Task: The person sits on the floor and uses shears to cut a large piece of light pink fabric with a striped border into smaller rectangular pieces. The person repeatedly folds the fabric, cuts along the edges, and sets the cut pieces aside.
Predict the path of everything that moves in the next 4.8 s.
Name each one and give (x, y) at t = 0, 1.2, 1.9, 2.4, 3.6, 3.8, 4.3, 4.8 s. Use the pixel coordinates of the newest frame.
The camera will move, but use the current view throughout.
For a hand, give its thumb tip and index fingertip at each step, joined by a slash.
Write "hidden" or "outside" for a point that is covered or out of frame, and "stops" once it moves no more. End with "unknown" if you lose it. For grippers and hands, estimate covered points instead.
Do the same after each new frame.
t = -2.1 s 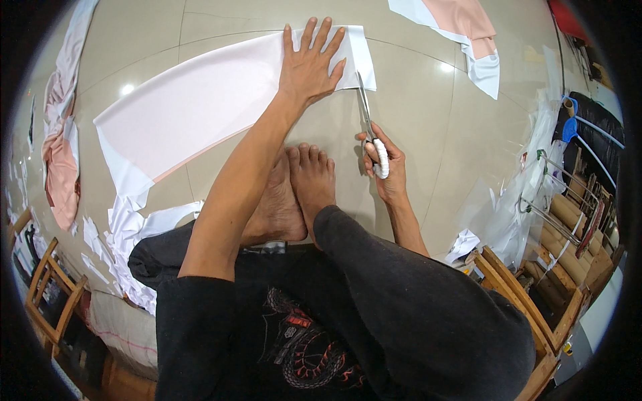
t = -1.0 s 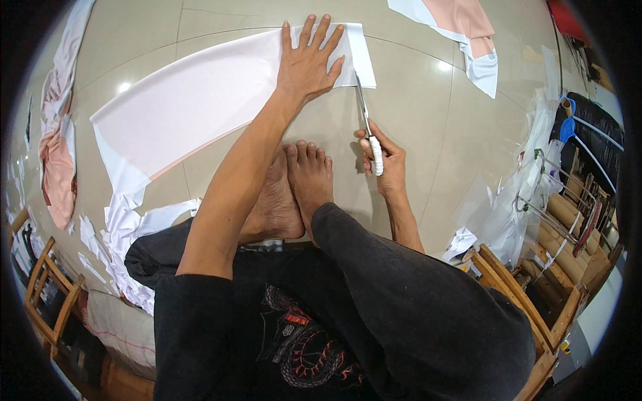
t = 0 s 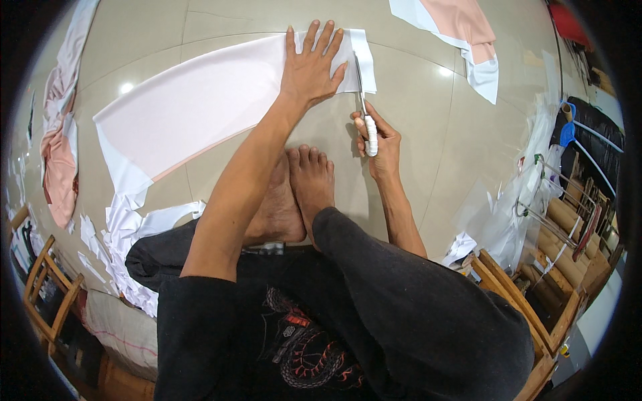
white-handled shears: (365, 113) (365, 90) (410, 107) (404, 118) (420, 108) stops
folded pale pink fabric piece: (211, 101) (211, 101) (211, 101) (211, 101) (346, 42) (371, 41) (345, 45) (334, 43)
narrow white fabric strip: (365, 60) (365, 60) (365, 60) (113, 167) hidden hidden hidden hidden
left hand: (342, 64)/(341, 31) (343, 63)/(342, 30) (361, 67)/(361, 38) (128, 146)/(122, 141) (238, 76)/(211, 61) (244, 94)/(225, 89) (202, 90)/(198, 91) (207, 80)/(201, 76)
right hand: (356, 120)/(362, 104) (352, 96)/(360, 79) (397, 114)/(408, 97) (407, 119)/(420, 103) (470, 62)/(478, 62) (478, 80)/(481, 84) (470, 84)/(472, 87) (471, 91)/(472, 94)

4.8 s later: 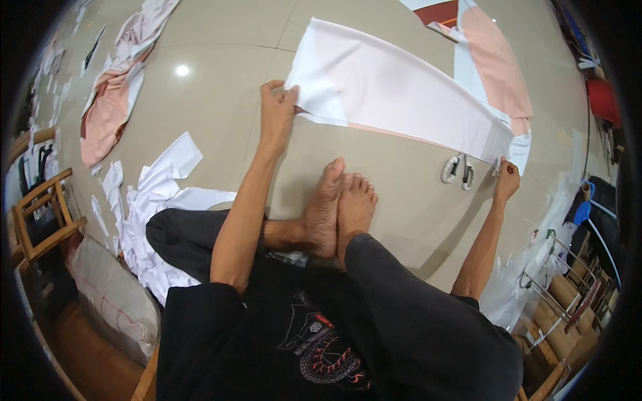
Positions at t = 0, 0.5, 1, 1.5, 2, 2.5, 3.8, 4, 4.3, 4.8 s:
white-handled shears: (460, 165) (460, 165) (460, 165) (457, 165) (456, 188) (380, 200) (356, 164) (354, 155) (354, 155) (352, 146)
left hand: (292, 90)/(285, 84) (295, 102)/(298, 82) (297, 106)/(298, 83) (321, 103)/(315, 80) (324, 128)/(315, 98) (320, 141)/(314, 111) unknown
right hand: (504, 159)/(504, 162) (504, 157)/(503, 159) (504, 155)/(504, 155) (460, 179)/(467, 174) (450, 200)/(471, 189) (387, 207)/(387, 188) (362, 174)/(365, 154) (360, 165)/(363, 145) (361, 163)/(363, 143) (358, 153)/(361, 135)

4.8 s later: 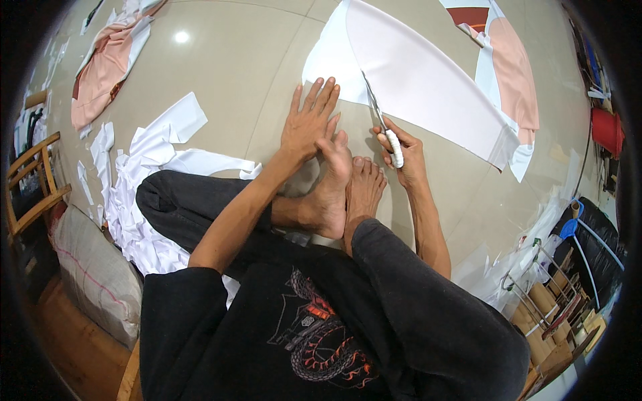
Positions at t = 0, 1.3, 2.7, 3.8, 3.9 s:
white-handled shears: (384, 126) (368, 85) (350, 63) (343, 46) (346, 44)
left hand: (337, 118)/(337, 86) (339, 118)/(339, 87) (338, 120)/(337, 89) (338, 126)/(340, 98) (338, 127)/(340, 99)
right hand: (379, 135)/(381, 117) (360, 95)/(365, 83) (340, 64)/(347, 57) (331, 48)/(341, 43) (332, 45)/(341, 41)

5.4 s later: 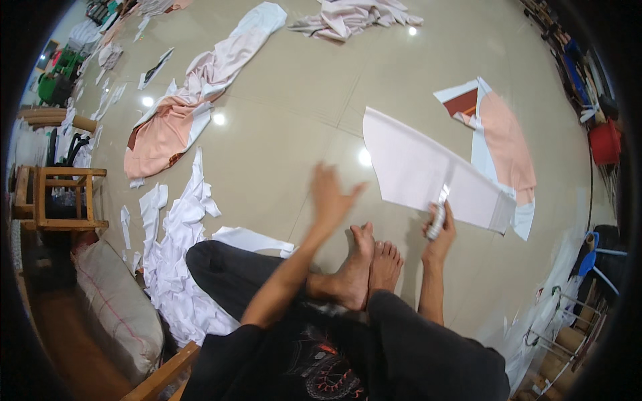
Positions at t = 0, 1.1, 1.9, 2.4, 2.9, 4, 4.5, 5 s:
white-handled shears: (439, 211) (459, 238) (473, 280) (478, 280) stops
folded pale pink fabric piece: (431, 172) (361, 100) (358, 11) stops
pink fabric piece with striped border: (503, 142) (503, 142) (503, 142) (503, 142) (503, 142) (506, 152) (516, 186) (516, 186)
left hand: (356, 187)/(325, 167) (355, 98)/(342, 88) (350, 194)/(373, 186) (383, 223)/(402, 247) (378, 227)/(400, 246) (357, 202)/(348, 173) (355, 179)/(342, 147) (309, 119)/(305, 112)
right hand: (430, 210)/(440, 198) (462, 236)/(461, 228) (467, 287)/(481, 276) unknown

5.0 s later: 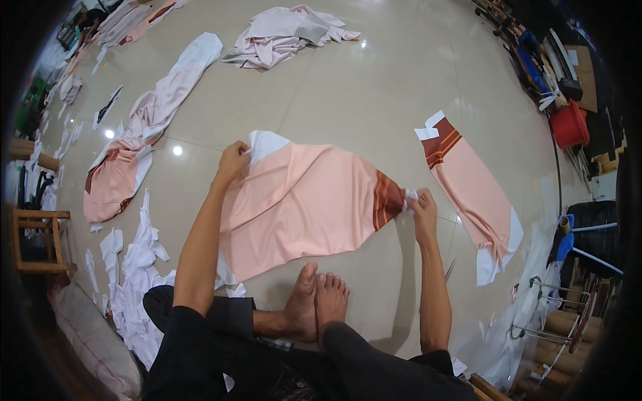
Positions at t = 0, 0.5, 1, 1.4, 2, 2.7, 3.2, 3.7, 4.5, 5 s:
white-handled shears: (448, 273) (448, 273) (448, 273) (448, 273) (448, 273) (448, 273) (448, 273) (448, 273) (448, 273) (450, 301)
pink fabric piece with striped border: (306, 206) (341, 223) (348, 218) (349, 209) (338, 232) (340, 237) (340, 239) (329, 228) (336, 225) (336, 225)
left hand: (249, 155)/(245, 147) (162, 134)/(166, 112) (254, 135)/(252, 133) (225, 143)/(231, 138) (230, 208)/(229, 193) (223, 214)/(230, 188) (224, 216)/(229, 189) (211, 196)/(220, 171) (351, 257)/(364, 235) (421, 251)/(429, 224)
right hand: (411, 199)/(415, 195) (522, 250)/(523, 242) (470, 210)/(470, 211) (472, 217)/(461, 220) (439, 264)/(439, 260) (438, 274)/(439, 259) (436, 281)/(438, 262) (425, 272)/(430, 254) (446, 305)/(452, 301) (427, 306)/(447, 296)

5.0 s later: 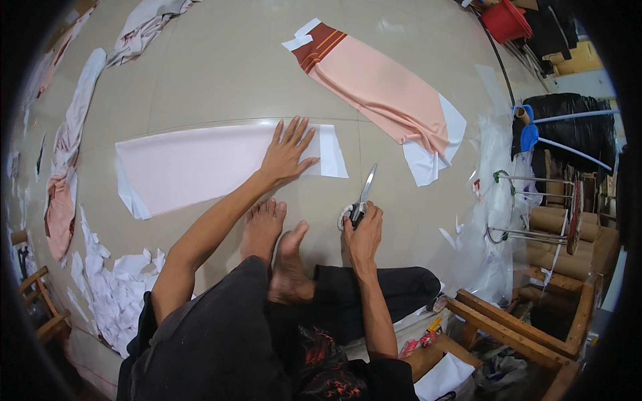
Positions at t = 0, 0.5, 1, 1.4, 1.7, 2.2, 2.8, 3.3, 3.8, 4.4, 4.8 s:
white-handled shears: (360, 206) (358, 216) (328, 209) (327, 209) (325, 210) (325, 200) (325, 188) (325, 177) (323, 167) (364, 212) (372, 207)
narrow white fabric strip: (333, 152) (333, 152) (333, 152) (333, 152) (333, 152) (333, 152) (333, 152) (333, 152) (333, 152) (340, 158) (106, 207)
right hand: (349, 220)/(369, 203) (353, 230)/(367, 210) (323, 219)/(328, 202) (319, 218)/(327, 200) (318, 217)/(326, 201) (317, 206)/(325, 191) (317, 192)/(325, 179) (317, 183)/(325, 170) (315, 173)/(324, 162) (354, 218)/(366, 203) (363, 210)/(379, 198)

